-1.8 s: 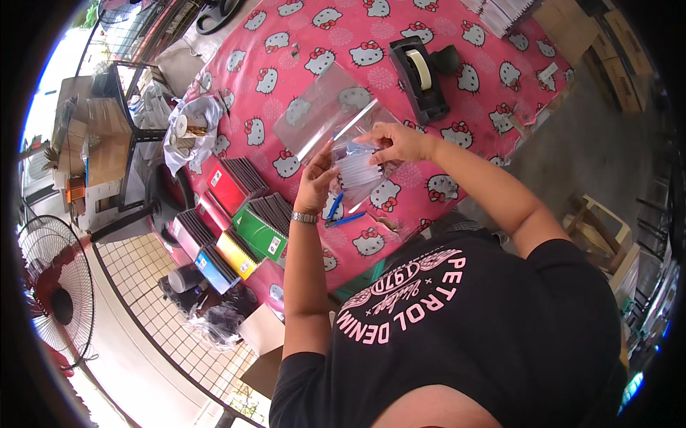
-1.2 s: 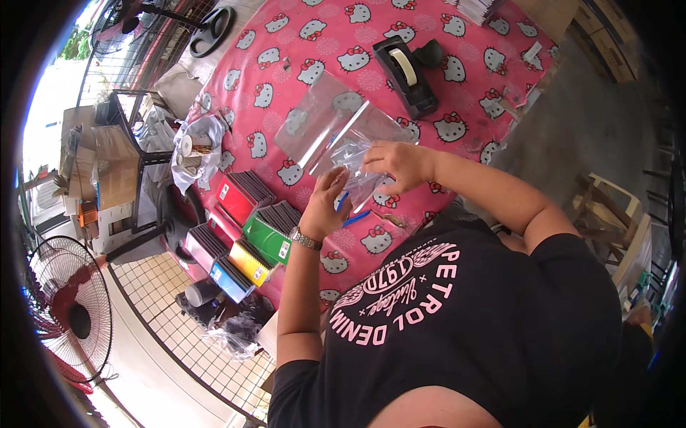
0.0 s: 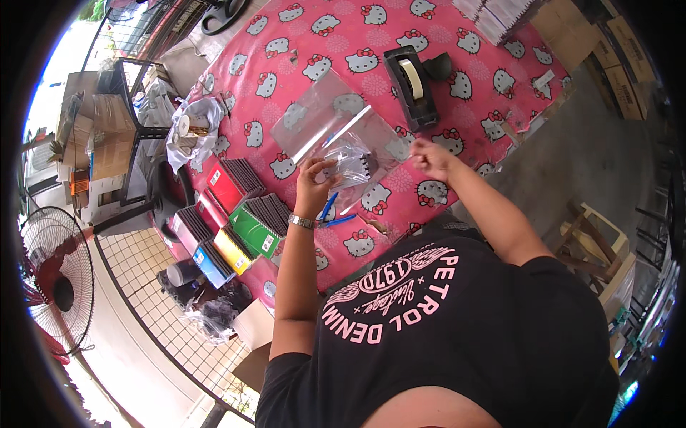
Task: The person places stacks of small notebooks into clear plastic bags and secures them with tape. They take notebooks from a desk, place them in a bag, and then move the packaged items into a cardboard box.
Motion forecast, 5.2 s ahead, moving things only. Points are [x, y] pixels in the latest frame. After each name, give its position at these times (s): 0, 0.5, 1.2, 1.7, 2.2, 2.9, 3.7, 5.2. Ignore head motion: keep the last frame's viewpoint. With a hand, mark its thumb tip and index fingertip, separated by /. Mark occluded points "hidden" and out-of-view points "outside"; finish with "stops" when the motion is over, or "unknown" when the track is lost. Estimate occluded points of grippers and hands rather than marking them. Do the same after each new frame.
plastic-wrapped notebook pack: [349, 167] [347, 174] [352, 172] [352, 175] [356, 175] [354, 174] [355, 170] [585, 20]
left hand: [341, 180]/[336, 163] [337, 180]/[331, 161] [345, 187]/[326, 169] [321, 186]/[325, 166] [343, 180]/[345, 165] [353, 178]/[343, 178] [348, 178]/[338, 165] [304, 204]/[309, 195]
right hand: [411, 149]/[412, 150] [345, 166]/[351, 147] [362, 178]/[352, 138] [368, 166]/[354, 154] [364, 168]/[355, 164] [365, 152]/[370, 146] [344, 161]/[356, 153] [604, 33]/[590, 29]

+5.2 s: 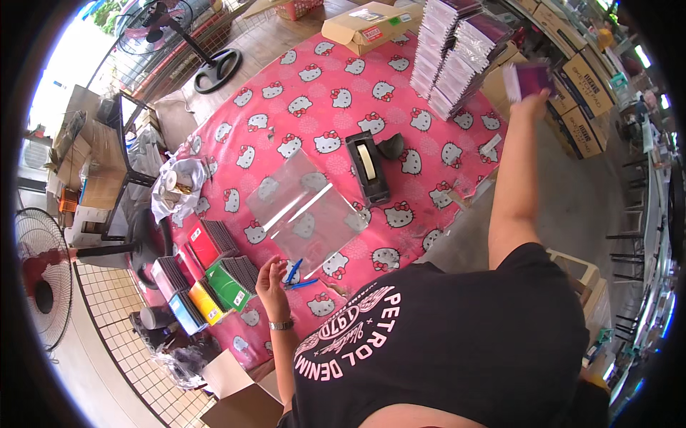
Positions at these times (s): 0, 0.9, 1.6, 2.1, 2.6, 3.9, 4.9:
plastic-wrapped notebook pack: [530, 80] [458, 119] [466, 124] stops
stack of assorted colored spiral notebooks: hidden [157, 282] [170, 272] [165, 269] [151, 292] [226, 335] [249, 346]
left hand: [274, 265]/[278, 257] [206, 320]/[208, 313] [176, 279]/[165, 279] [161, 276]/[164, 271] [154, 296]/[154, 289] [225, 343]/[229, 333] [253, 356]/[254, 344]
right hand: [548, 87]/[536, 88] [447, 119]/[463, 112] [191, 254]/[197, 240] [169, 276]/[176, 258] [154, 296]/[155, 280] [199, 301]/[195, 271] [189, 307]/[184, 278]

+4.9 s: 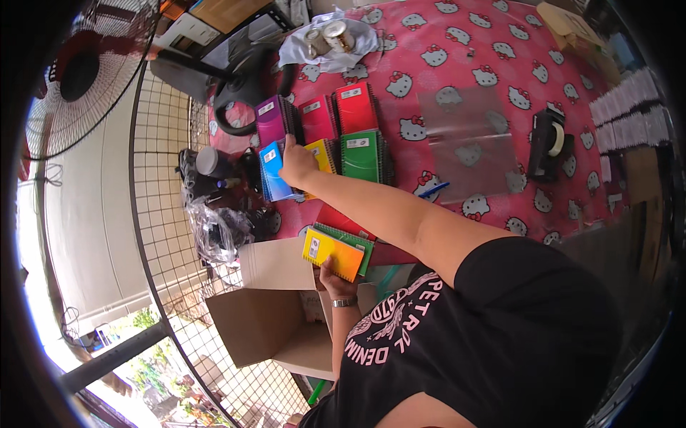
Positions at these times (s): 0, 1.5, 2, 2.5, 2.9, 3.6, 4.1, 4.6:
stack of assorted colored spiral notebooks: [338, 246] [477, 162] [470, 132] stops
left hand: [327, 258]/[334, 245] [467, 182]/[461, 155] [447, 125]/[434, 118] [453, 131]/[443, 133] [426, 187]/[419, 179] [442, 168]/[437, 158] [471, 167]/[469, 142] [480, 170]/[475, 142]
right hand: [281, 169]/[294, 133] [483, 179]/[489, 147] [483, 133]/[476, 137] [477, 138]/[481, 137] [452, 199]/[455, 190] [451, 166]/[451, 159] [494, 123]/[492, 118] [458, 103]/[460, 106]

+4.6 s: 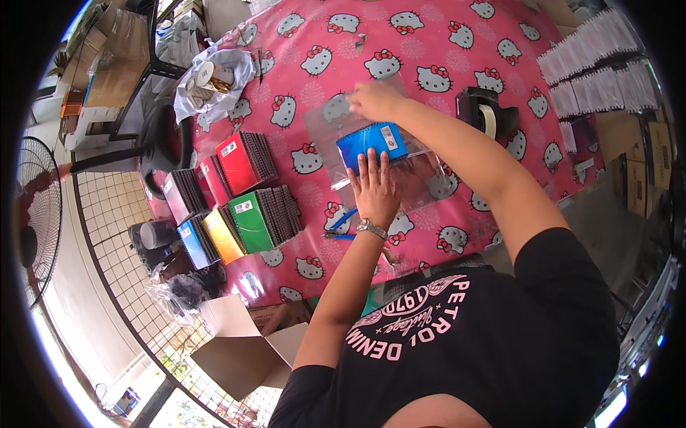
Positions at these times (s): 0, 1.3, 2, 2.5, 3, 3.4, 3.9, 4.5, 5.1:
left hand: [396, 182]/[381, 153] [361, 147]/[359, 130] [357, 134]/[350, 132] [344, 106]/[343, 102] [356, 149]/[354, 135] [355, 143]/[355, 137] [365, 148]/[360, 148] [369, 162]/[359, 135] [375, 171]/[365, 145]
right hand: [353, 110]/[359, 111] [405, 119]/[396, 111] [372, 130]/[372, 136] [376, 132]/[375, 137] [379, 133]/[380, 132] [399, 157]/[401, 146] [353, 190]/[361, 151] [483, 164]/[481, 166] [370, 146]/[376, 142]

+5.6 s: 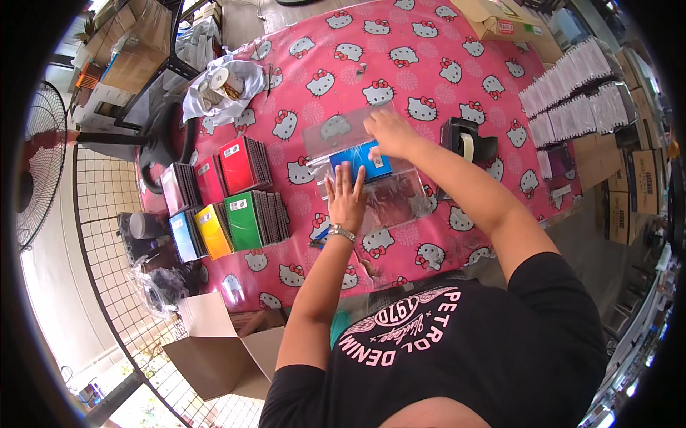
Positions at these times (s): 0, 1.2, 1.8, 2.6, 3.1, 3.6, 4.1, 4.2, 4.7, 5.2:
stack of assorted colored spiral notebooks: [360, 163] [380, 215] [383, 223] [382, 211] [384, 211] [378, 213] [364, 222] [370, 219] [377, 224] [378, 226]
clear plastic wrapping sheet: [360, 163] [380, 215] [383, 220] [385, 210] [385, 209] [379, 212] [360, 224] [367, 220] [377, 224] [378, 224]
left hand: [364, 191]/[357, 165] [359, 210]/[363, 194] [364, 226]/[370, 209] [372, 220]/[360, 216] [372, 219]/[367, 201] [367, 219]/[360, 196] [367, 247]/[364, 235] [368, 240]/[357, 214] [330, 219]/[333, 198] [361, 218]/[368, 208]
right hand: [368, 156]/[370, 134] [395, 214]/[385, 197] [395, 224]/[389, 215] [435, 189]/[441, 183] [440, 214]/[440, 216] [379, 208]/[392, 189] [388, 235]/[370, 193] [399, 234]/[383, 194] [406, 210]/[400, 192] [383, 220]/[379, 212]

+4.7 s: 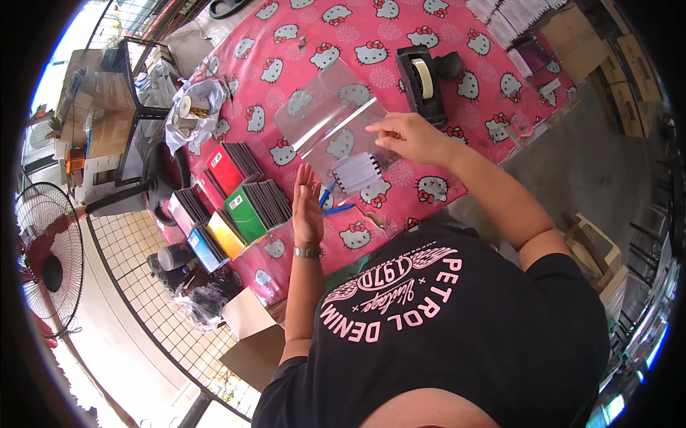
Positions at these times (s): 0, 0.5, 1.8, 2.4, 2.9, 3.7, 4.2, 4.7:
stack of assorted colored spiral notebooks: [356, 173] [361, 176] [357, 173] [362, 173] [362, 173] [531, 58] [526, 52] [526, 52]
clear plastic wrapping sheet: [356, 173] [360, 174] [357, 173] [362, 173] [362, 173] [531, 58] [526, 52] [526, 52]
black tape dispenser: [421, 87] [421, 87] [413, 70] [400, 47] stops
purple spiral notebook: hidden hidden hidden [179, 214] [179, 214] [179, 214] [179, 214] [191, 204]
left hand: [313, 185]/[313, 166] [345, 174]/[348, 163] [354, 181]/[344, 169] [347, 177]/[346, 169] [346, 178]/[349, 166] [335, 187]/[335, 177] [203, 248]/[201, 242] [189, 218]/[182, 217]
right hand: [379, 150]/[367, 136] [364, 169]/[358, 162] [426, 87]/[425, 92] [351, 146]/[357, 141] [375, 167]/[363, 147] [551, 53]/[548, 71] [443, 66]/[452, 62] [212, 183]/[216, 170]

